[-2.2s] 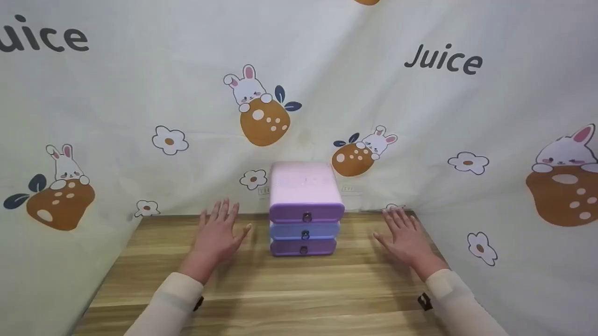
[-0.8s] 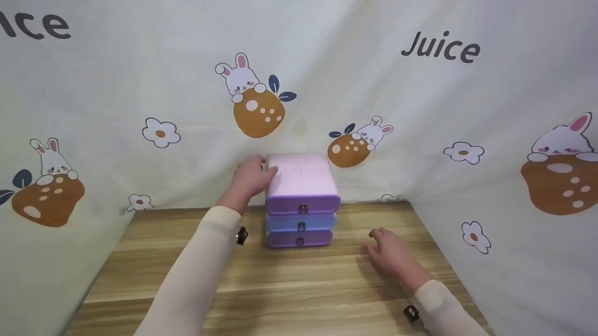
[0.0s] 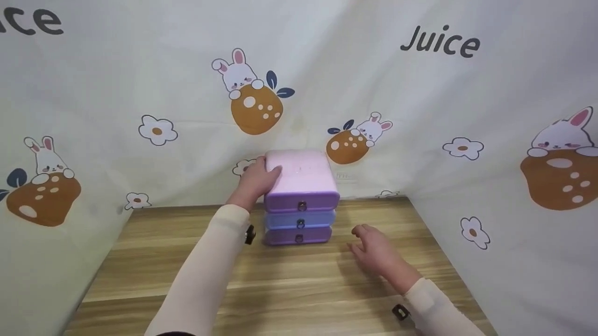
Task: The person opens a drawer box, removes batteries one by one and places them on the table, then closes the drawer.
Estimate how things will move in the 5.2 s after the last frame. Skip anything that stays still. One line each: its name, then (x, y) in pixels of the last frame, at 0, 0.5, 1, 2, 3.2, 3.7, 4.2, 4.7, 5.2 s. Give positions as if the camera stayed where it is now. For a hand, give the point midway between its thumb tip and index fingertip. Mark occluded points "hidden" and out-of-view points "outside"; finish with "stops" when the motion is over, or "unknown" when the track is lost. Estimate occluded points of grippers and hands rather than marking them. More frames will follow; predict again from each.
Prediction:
purple plastic drawer: (302, 202) (302, 202) (302, 202) (301, 201) (301, 206) (303, 210) (304, 214) (305, 218) (307, 221)
right hand: (347, 242) (312, 233) (298, 224) (299, 217) (297, 222) (298, 231) (299, 240) (301, 248) (303, 254)

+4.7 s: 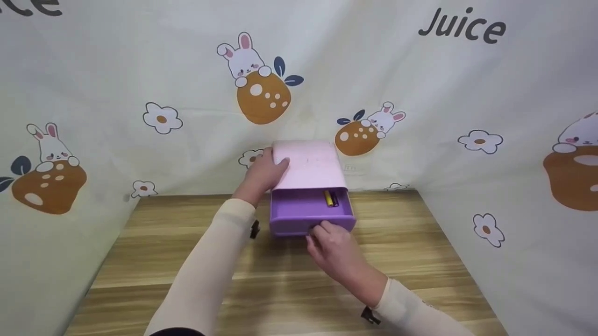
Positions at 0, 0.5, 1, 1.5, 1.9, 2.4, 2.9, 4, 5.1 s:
right hand: (307, 241) (309, 248) (309, 253) (309, 257) (310, 258) (310, 259) (320, 225) (321, 221) (323, 219)

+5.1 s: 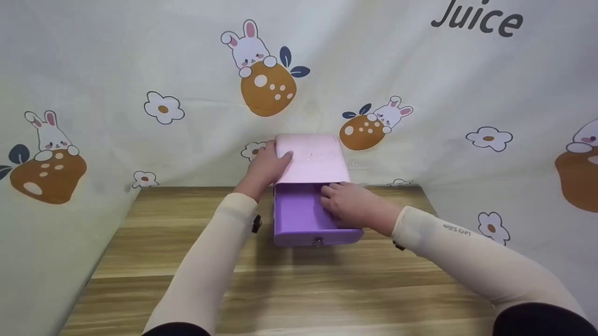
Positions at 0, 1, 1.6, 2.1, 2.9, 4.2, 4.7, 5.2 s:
yellow battery: hidden (338, 196) (353, 184) (362, 173) (367, 160) (363, 169) (360, 174) (358, 179)
right hand: (326, 214) (335, 203) (347, 192) (357, 179) (362, 166) (358, 175) (353, 181) (353, 183)

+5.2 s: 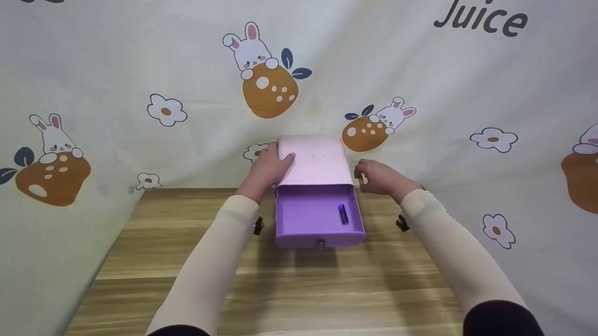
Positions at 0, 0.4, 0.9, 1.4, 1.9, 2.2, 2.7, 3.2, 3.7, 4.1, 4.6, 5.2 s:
yellow battery: (361, 180) (359, 184) (360, 188) (359, 191) (360, 193) (359, 194) hidden hidden hidden hidden hidden hidden
right hand: (355, 185) (354, 189) (354, 195) (352, 198) (350, 198) (349, 199) (350, 200) (348, 203) (350, 207) (344, 206) (346, 203) (355, 186)

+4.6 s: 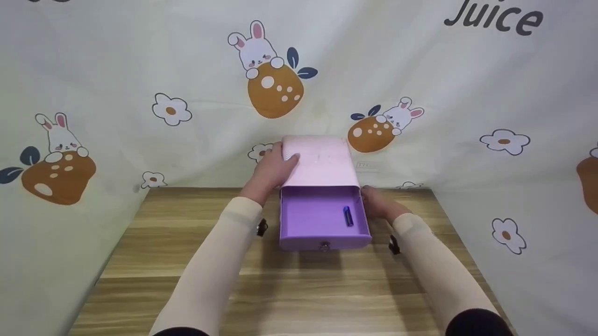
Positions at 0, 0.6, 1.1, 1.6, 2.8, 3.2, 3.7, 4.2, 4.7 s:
right hand: (351, 204) (361, 188) (354, 181) (338, 204) (343, 215) (345, 217) (344, 219) (337, 219) (337, 220)

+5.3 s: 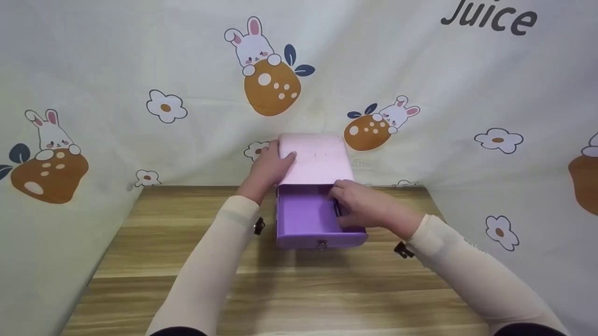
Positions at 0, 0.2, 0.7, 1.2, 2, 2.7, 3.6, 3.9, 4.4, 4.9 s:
blue and black battery: (337, 208) (338, 206) (341, 198) (346, 190) (358, 173) (368, 165) (371, 163) (374, 164) (373, 167) (372, 172)
right hand: (332, 215) (332, 212) (335, 204) (338, 196) (352, 179) (360, 168) (363, 167) (366, 168) (368, 171) (365, 175)

